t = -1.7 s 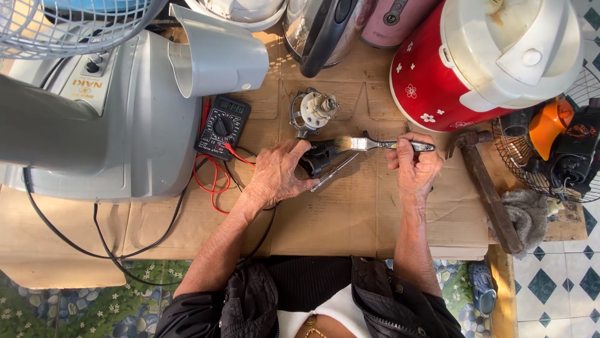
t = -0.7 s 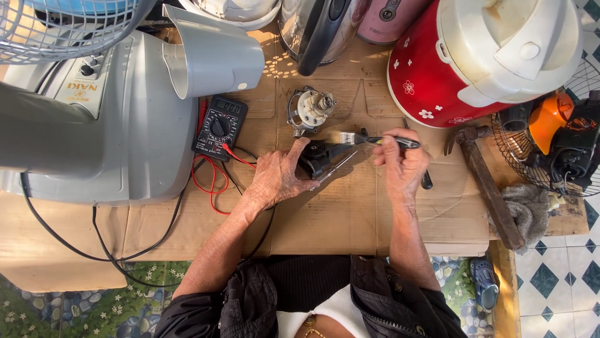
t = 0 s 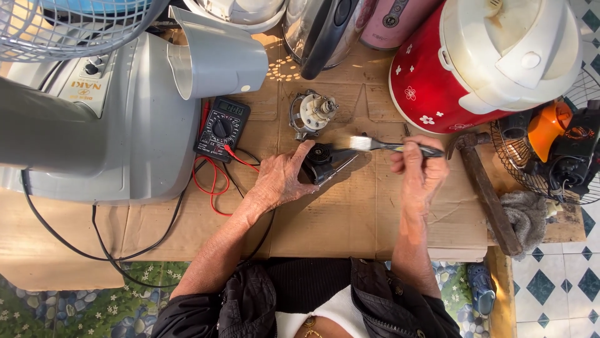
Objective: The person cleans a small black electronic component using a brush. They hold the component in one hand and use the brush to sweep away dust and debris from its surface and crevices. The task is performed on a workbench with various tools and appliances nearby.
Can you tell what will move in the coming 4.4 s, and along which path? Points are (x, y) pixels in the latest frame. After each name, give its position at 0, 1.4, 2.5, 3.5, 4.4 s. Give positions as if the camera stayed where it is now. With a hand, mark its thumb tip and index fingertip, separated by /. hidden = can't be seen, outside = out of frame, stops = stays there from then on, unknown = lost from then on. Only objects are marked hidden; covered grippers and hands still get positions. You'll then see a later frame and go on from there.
black plastic fan neck joint: (324, 159) (329, 154) (326, 149) (324, 138) (326, 142)
black-handled paintbrush: (388, 146) (386, 139) (393, 146) (408, 150) (447, 143)
left hand: (314, 190)/(309, 143) (311, 180)/(314, 153) (311, 166)/(311, 146) (303, 150)/(297, 138) (306, 162)/(300, 141)
right hand: (412, 141)/(407, 139) (391, 138)/(388, 135) (413, 144)/(408, 142) (445, 152)/(442, 148) (476, 147)/(476, 141)

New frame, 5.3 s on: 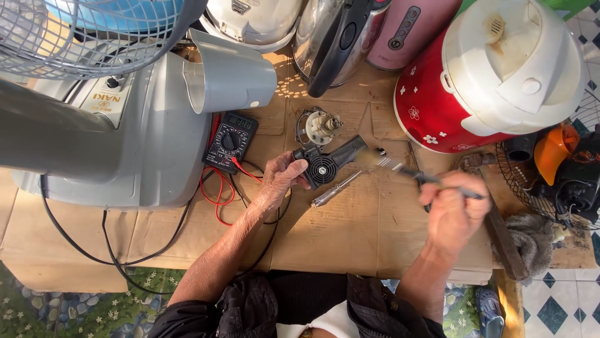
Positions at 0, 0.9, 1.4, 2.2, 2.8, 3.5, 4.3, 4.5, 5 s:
black plastic fan neck joint: (326, 161) (332, 159) (329, 160) (313, 136) (312, 142) (301, 131) stops
black-handled paintbrush: (416, 175) (425, 151) (392, 156) (404, 116) (378, 138) (336, 143) (356, 139) (331, 149) (353, 145)
left hand: (305, 161)/(308, 162) (322, 175)/(310, 154) (319, 175)/(320, 161) (296, 164)/(284, 140) (291, 161)/(297, 147) (283, 151)/(283, 142) (284, 147)/(282, 140) (285, 147)/(281, 140) (281, 149)/(277, 143)
right hand: (448, 182)/(446, 180) (436, 152)/(437, 149) (409, 157)/(408, 153) (410, 121)/(417, 109) (395, 139)/(408, 131) (343, 145)/(341, 139) (358, 135)/(357, 133) (332, 147)/(333, 144) (350, 143)/(350, 139)

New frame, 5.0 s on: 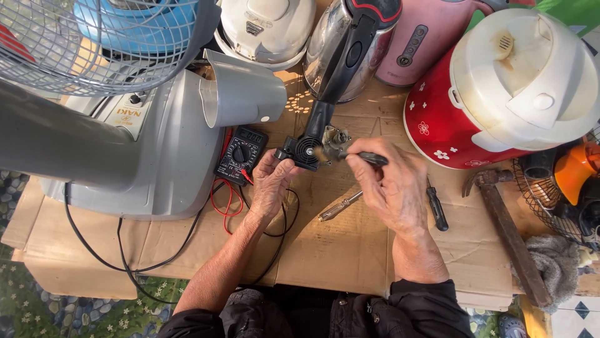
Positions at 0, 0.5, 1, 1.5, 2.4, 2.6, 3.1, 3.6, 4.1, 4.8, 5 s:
black plastic fan neck joint: (309, 141) (311, 144) (311, 114) (312, 133) (307, 133) (312, 138) (306, 135) (304, 138) (315, 155) (338, 159) (336, 160)
black-handled paintbrush: (352, 155) (355, 152) (368, 145) (379, 131) (388, 133) (351, 160) (354, 189) (375, 164) (387, 191) (377, 168) (371, 175)
left hand: (289, 160)/(285, 154) (298, 167)/(288, 153) (285, 133)/(297, 135) (285, 146)/(291, 154) (285, 148)/(303, 149) (289, 149)/(306, 152) (283, 148)/(301, 150) (283, 149)/(298, 149) (289, 156)/(303, 156) (315, 174)/(310, 146) (315, 175)/(308, 146)
right hand: (350, 153)/(349, 149) (359, 152)/(357, 149) (377, 154)/(382, 137) (388, 131)/(392, 122) (388, 139)/(399, 127) (357, 166)/(358, 156) (356, 198)/(355, 191) (373, 169)/(376, 162) (388, 202)/(389, 188) (377, 170)/(382, 166) (371, 184)/(373, 178)

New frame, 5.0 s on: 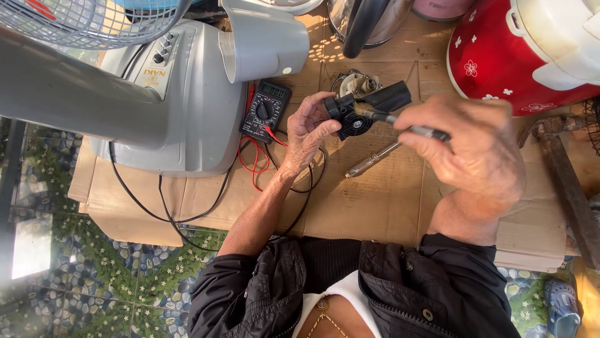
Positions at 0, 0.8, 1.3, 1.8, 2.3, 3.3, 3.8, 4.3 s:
black plastic fan neck joint: (364, 110) (360, 107) (356, 107) (356, 106) (358, 105) (369, 123) (378, 131) (364, 127)
black-handled paintbrush: (399, 121) (384, 122) (399, 109) (395, 114) (391, 127) (443, 101) (420, 114) (383, 112)
left hand: (339, 128)/(332, 96) (337, 123)/(330, 96) (333, 122)/(327, 96) (333, 122)/(327, 95) (333, 121)/(328, 95) (351, 143)/(346, 111) (365, 156)/(375, 140) (356, 153)/(353, 120)
right hand: (399, 132)/(402, 125) (380, 131)/(385, 120) (392, 111)/(402, 103) (391, 116)/(399, 112) (387, 133)/(392, 125) (439, 95)/(446, 87) (419, 115)/(422, 107) (387, 116)/(390, 113)

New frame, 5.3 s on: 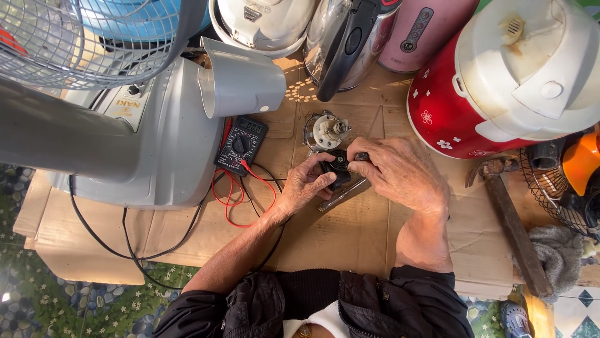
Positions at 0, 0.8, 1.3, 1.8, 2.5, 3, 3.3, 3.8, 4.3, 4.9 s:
black plastic fan neck joint: (337, 166) (352, 159) (345, 149) stops
black-handled paintbrush: (356, 157) (399, 164) (380, 152) (377, 159) (358, 165) (350, 164) (364, 167) (352, 168) (368, 158) (377, 157)
left hand: (334, 175)/(332, 158) (329, 185)/(324, 146) (331, 178)/(317, 138) (331, 178)/(316, 137) (332, 179)/(315, 139) stops
right hand: (353, 162)/(362, 165) (396, 181)/(407, 167) (385, 157)/(384, 149) (381, 164)/(380, 157) (360, 166)/(355, 166) (350, 165)/(346, 162) (366, 168)/(362, 166) (356, 168)/(351, 167) (373, 156)/(372, 154) (380, 159)/(379, 157)

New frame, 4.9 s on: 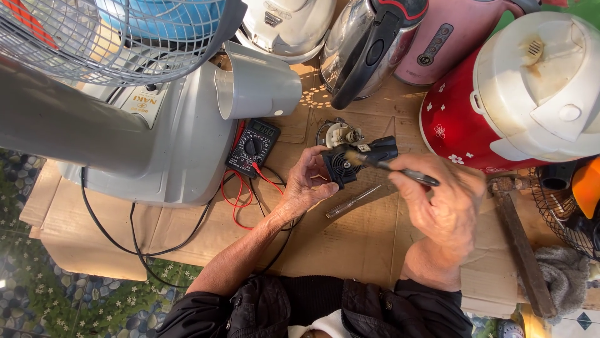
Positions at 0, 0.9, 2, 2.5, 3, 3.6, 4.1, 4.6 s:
black plastic fan neck joint: (354, 159) (356, 160) (358, 165) (359, 163) (356, 159) (356, 160) (363, 169) (359, 168)
black-handled paintbrush: (391, 167) (386, 164) (424, 144) (423, 147) (417, 159) (396, 165) (414, 157) (382, 174)
left hand: (340, 187)/(328, 148) (337, 184)/(329, 155) (329, 185)/(331, 160) (329, 183)/(329, 159) (331, 180)/(327, 156) (338, 181)/(329, 161) stops
right hand: (394, 168)/(393, 167) (386, 161)/(385, 160) (432, 131)/(433, 135) (438, 144)/(436, 136) (423, 150)/(425, 149) (396, 160)/(395, 160) (424, 148)/(420, 150) (386, 171)/(385, 171)

